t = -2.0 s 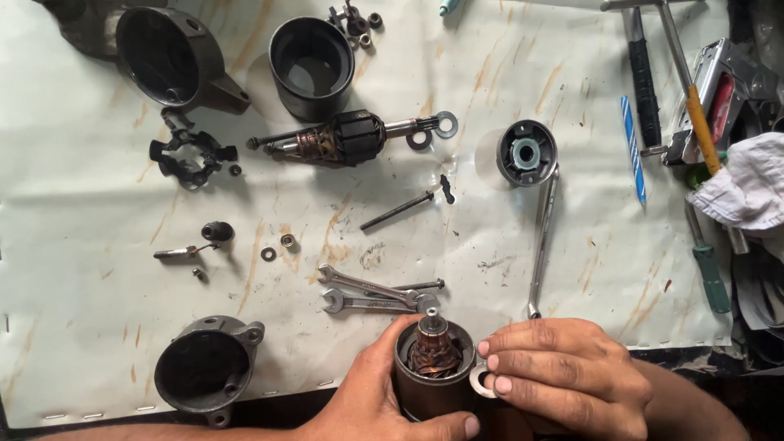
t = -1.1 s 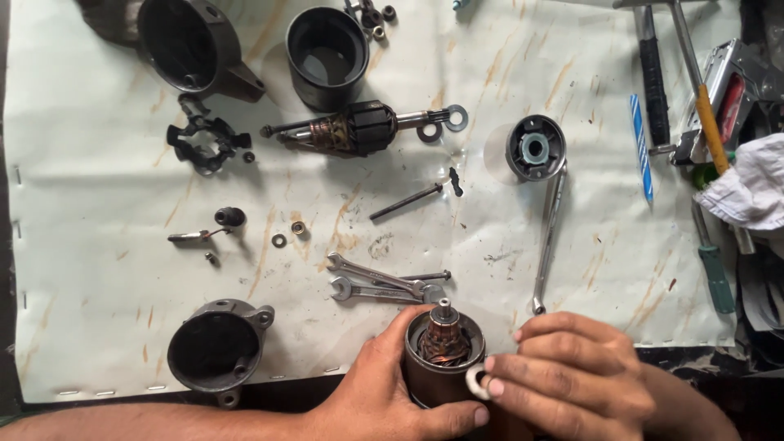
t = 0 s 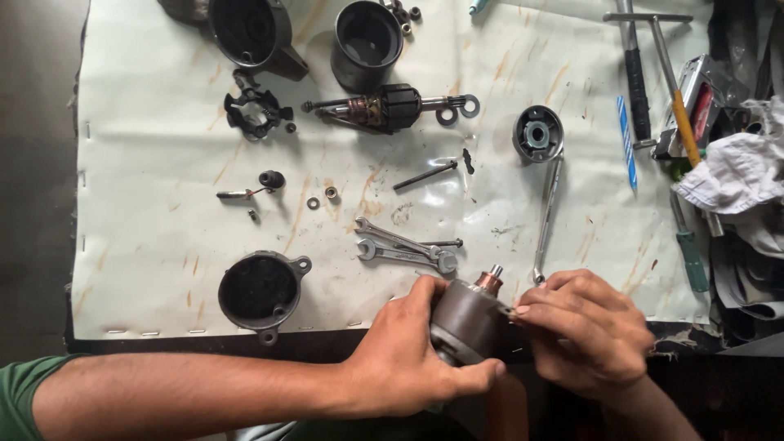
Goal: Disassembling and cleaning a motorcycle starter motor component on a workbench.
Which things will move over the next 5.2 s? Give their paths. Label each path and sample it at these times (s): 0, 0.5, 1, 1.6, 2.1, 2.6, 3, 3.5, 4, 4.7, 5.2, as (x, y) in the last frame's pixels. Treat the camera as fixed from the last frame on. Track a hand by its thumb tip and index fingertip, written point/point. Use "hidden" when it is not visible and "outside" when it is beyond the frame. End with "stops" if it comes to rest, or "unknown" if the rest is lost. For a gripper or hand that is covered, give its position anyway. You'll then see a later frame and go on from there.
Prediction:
cylindrical motor housing with copper armature: (467, 321) (464, 327) (463, 334) (468, 322) (472, 305) (466, 290) (467, 304) (468, 297) (458, 283) (463, 280) (470, 290)
flat steel washer: (508, 311) (501, 335) (495, 306) (525, 310) (529, 310) (523, 305) (525, 316) (518, 317) (504, 319) (554, 231) (554, 231)
white cleaning rag: (739, 178) (739, 178) (739, 178) (739, 178) (739, 178) (739, 178) (739, 178) (739, 178) (739, 178) (739, 178) outside
left hand: (495, 378)/(445, 295) (458, 378)/(451, 287) (447, 378)/(458, 295) (456, 367)/(456, 279) (463, 336)/(459, 263) (458, 326)/(451, 265) (480, 339)/(447, 262) (462, 330)/(457, 247) (463, 315)/(436, 250) (468, 321)/(455, 243) (491, 348)/(472, 260)
right hand: (518, 310)/(522, 303) (499, 341)/(516, 348) (495, 312)/(509, 316) (510, 313)/(519, 310) (508, 308)/(522, 313) (502, 299)/(514, 304) (503, 307)/(516, 313) (500, 304)/(510, 310) (492, 303)/(500, 308) (599, 239)/(611, 219) outside

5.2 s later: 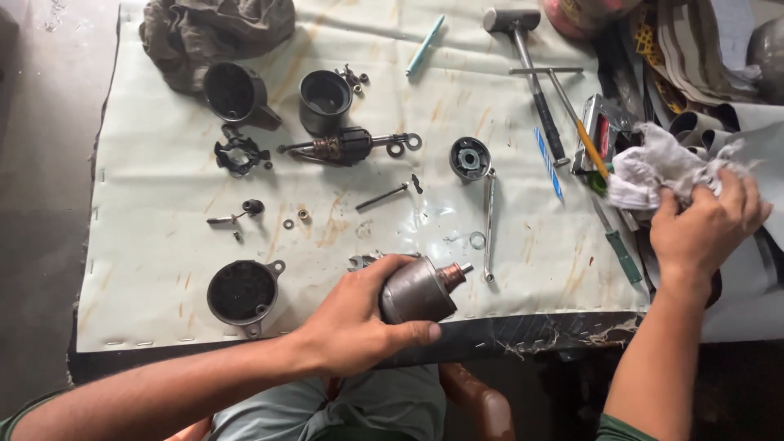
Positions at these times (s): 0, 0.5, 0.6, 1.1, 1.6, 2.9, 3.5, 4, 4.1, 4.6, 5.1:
cylindrical motor housing with copper armature: (416, 292) (418, 305) (423, 321) (414, 272) (434, 275) (397, 234) (392, 233) (371, 211) (372, 215) (380, 239) (392, 295)
white cleaning rag: (668, 169) (717, 367) (569, 362) (426, 295) (448, 336) (588, 295) (576, 288) stops
bunch of small open-end wrenches: (364, 261) (364, 261) (364, 261) hidden hidden hidden hidden (397, 253) (399, 249) (410, 283) (545, 216)
left hand: (433, 333)/(419, 270) (435, 358)/(429, 287) (432, 370)/(433, 300) (418, 308)/(411, 249) (397, 271)/(425, 234) (412, 286)/(397, 224) (420, 283)/(397, 217) (404, 222)/(390, 227) (396, 211)/(390, 229) (347, 179)/(402, 223) (351, 224)/(425, 305)
right hand: (670, 192)/(698, 181) (550, 329)/(565, 295) (507, 337)/(520, 306) (446, 264)/(431, 225) (453, 210)/(444, 256) (664, 243)/(668, 230) (415, 284)/(418, 260) (430, 264)/(415, 247) (424, 263)/(413, 242) (422, 296)/(439, 284) (536, 237)/(546, 247)

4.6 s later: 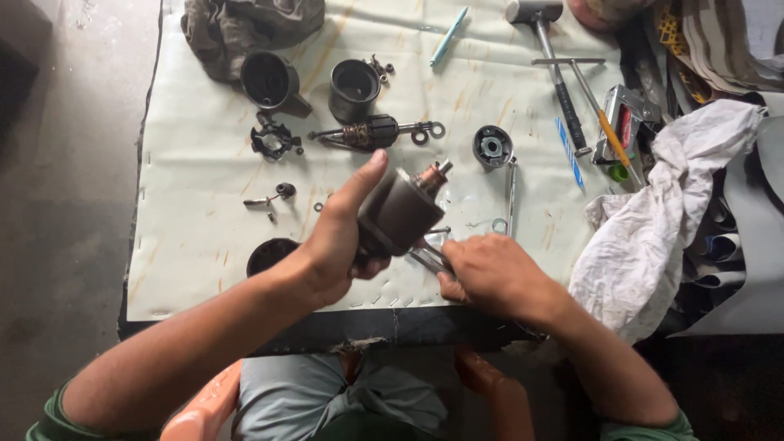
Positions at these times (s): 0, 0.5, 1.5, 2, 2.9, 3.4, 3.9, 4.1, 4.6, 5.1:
cylindrical motor housing with copper armature: (402, 211) (411, 267) (386, 282) (229, 109) (267, 120) (323, 152) (395, 212) (412, 214) (464, 191) (490, 185)
bunch of small open-end wrenches: (430, 256) (558, 197) (554, 213) stops
round end cap with two mounting ears: (271, 256) (271, 256) (271, 256) (271, 256) (295, 260) (318, 255) (316, 252) stops
left hand: (373, 153)/(422, 198) (374, 201)/(444, 277) (345, 296)/(377, 231) (150, 130)/(236, 88) (275, 150)/(249, 108) (350, 190)/(293, 127) (390, 242)/(372, 173) (402, 254)/(394, 177) (336, 261)/(245, 152) (348, 210)/(317, 158)
right hand: (440, 275)/(456, 265) (552, 222)/(562, 232) (581, 230)/(582, 235) (541, 233)/(554, 233) (323, 304)/(332, 197) (352, 321)/(369, 198) (405, 264)/(432, 176) (412, 251)/(427, 168) (466, 221)/(476, 162) (482, 211)/(520, 142)

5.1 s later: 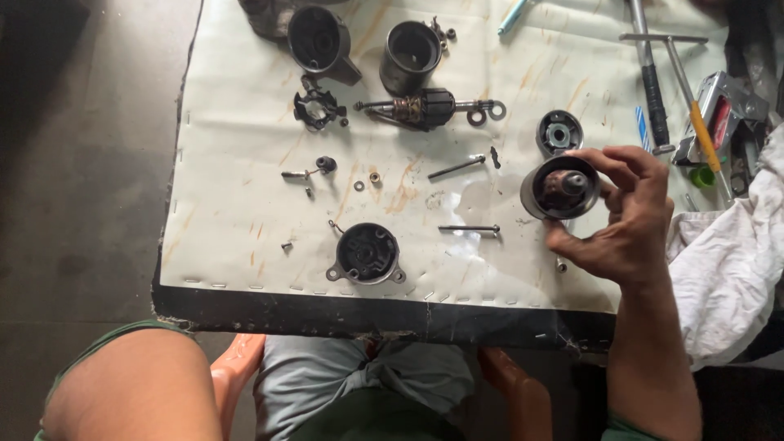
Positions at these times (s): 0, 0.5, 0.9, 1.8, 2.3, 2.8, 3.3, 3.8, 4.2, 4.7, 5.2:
cylindrical motor housing with copper armature: (560, 189) (522, 191) (518, 200) (522, 206) stops
round end cap with two mounting ears: (366, 254) (366, 254) (366, 254) (377, 266) (372, 284) (388, 291) stops
small metal screw: (309, 192) (309, 192) (309, 192) (309, 192) (309, 192) (299, 204) (348, 270) (410, 354) (437, 383) (446, 426) (443, 426)
left hand: (397, 203)/(370, 141) (410, 343)/(372, 232) (343, 371)/(299, 274) (377, 302)/(337, 284) (383, 323)/(320, 320) (384, 341)/(328, 324) (379, 341)/(319, 327) (368, 379)/(358, 368) (412, 396)/(433, 389) (434, 432)/(442, 428) (438, 433)/(432, 422)
right hand: (546, 218)/(610, 146) (508, 222)/(539, 142) (507, 236)/(537, 153) (416, 287)/(421, 263) (430, 294)/(432, 266) (318, 211)/(325, 200) (334, 208)/(324, 197) (415, 359)/(414, 348) (432, 393)/(433, 385) (440, 424)/(444, 406) (489, 392)/(499, 366)

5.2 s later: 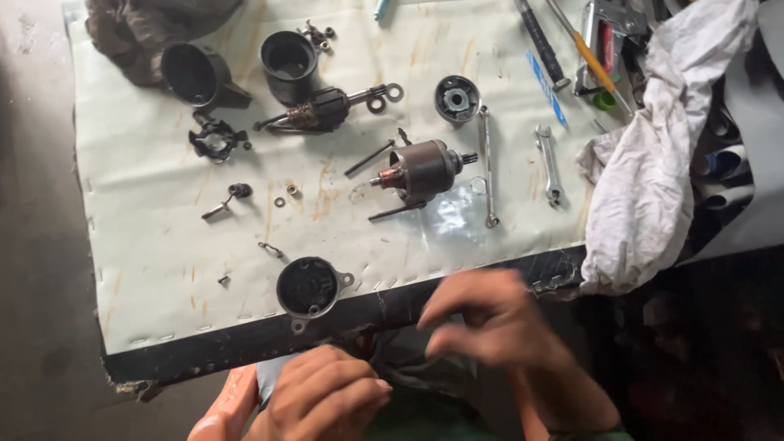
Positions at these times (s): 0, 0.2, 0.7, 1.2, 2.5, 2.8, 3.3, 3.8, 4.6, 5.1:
white cleaning rag: (647, 159) (647, 159) outside hidden hidden hidden hidden hidden hidden hidden
small metal screw: (378, 380) (374, 381) (374, 359) (349, 332) (339, 337) (341, 338) (340, 323) (345, 327) (335, 298) (329, 278)
green-handled screwdriver: hidden hidden (612, 153) hidden (420, 325) (423, 317) (421, 310) (425, 310) (422, 283) (377, 280)
left hand: (388, 392)/(374, 381) (382, 383)/(361, 369) (370, 358)/(361, 351) (345, 339)/(341, 328) (332, 343)/(332, 333) (338, 341)/(335, 336) (335, 329)/(331, 323) (342, 331)/(336, 323) (333, 307)/(325, 301) (330, 284)/(327, 245)
right hand: (434, 342)/(438, 315) (579, 213)/(608, 202) (602, 284)/(611, 264) (476, 309)/(465, 303) (432, 324)/(440, 300) (434, 325)/(441, 299) (434, 316)/(444, 296) (444, 323)/(451, 289) (432, 293)/(427, 266) (380, 296)/(371, 262)

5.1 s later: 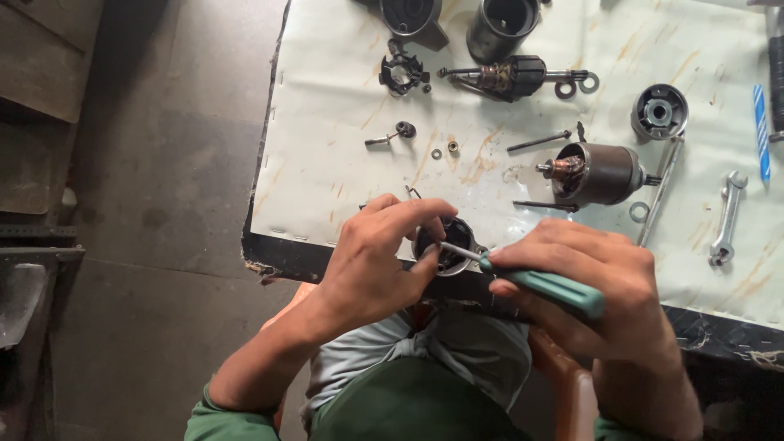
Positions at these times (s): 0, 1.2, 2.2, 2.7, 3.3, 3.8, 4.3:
round end cap with two mounting ears: (446, 245) (446, 245) (446, 245) (446, 245) (446, 245) (433, 236) (428, 241)
small metal screw: (439, 245) (356, 233) (363, 209) (378, 209) (396, 209) (396, 209) hidden
green-handled screwdriver: (508, 271) (620, 267) (549, 231) (499, 194) (478, 183) stops
left hand: (434, 251)/(450, 212) (361, 241)/(349, 231) (367, 215)/(357, 203) (393, 220)/(392, 213) (410, 252)/(388, 228) (424, 270)/(413, 228) (429, 273)/(404, 236)
right hand: (496, 286)/(503, 249) (641, 271)/(630, 273) (543, 237)/(542, 213) (492, 216)/(508, 188) (495, 226)/(496, 216) (467, 262)/(458, 245) (472, 260)/(465, 250)

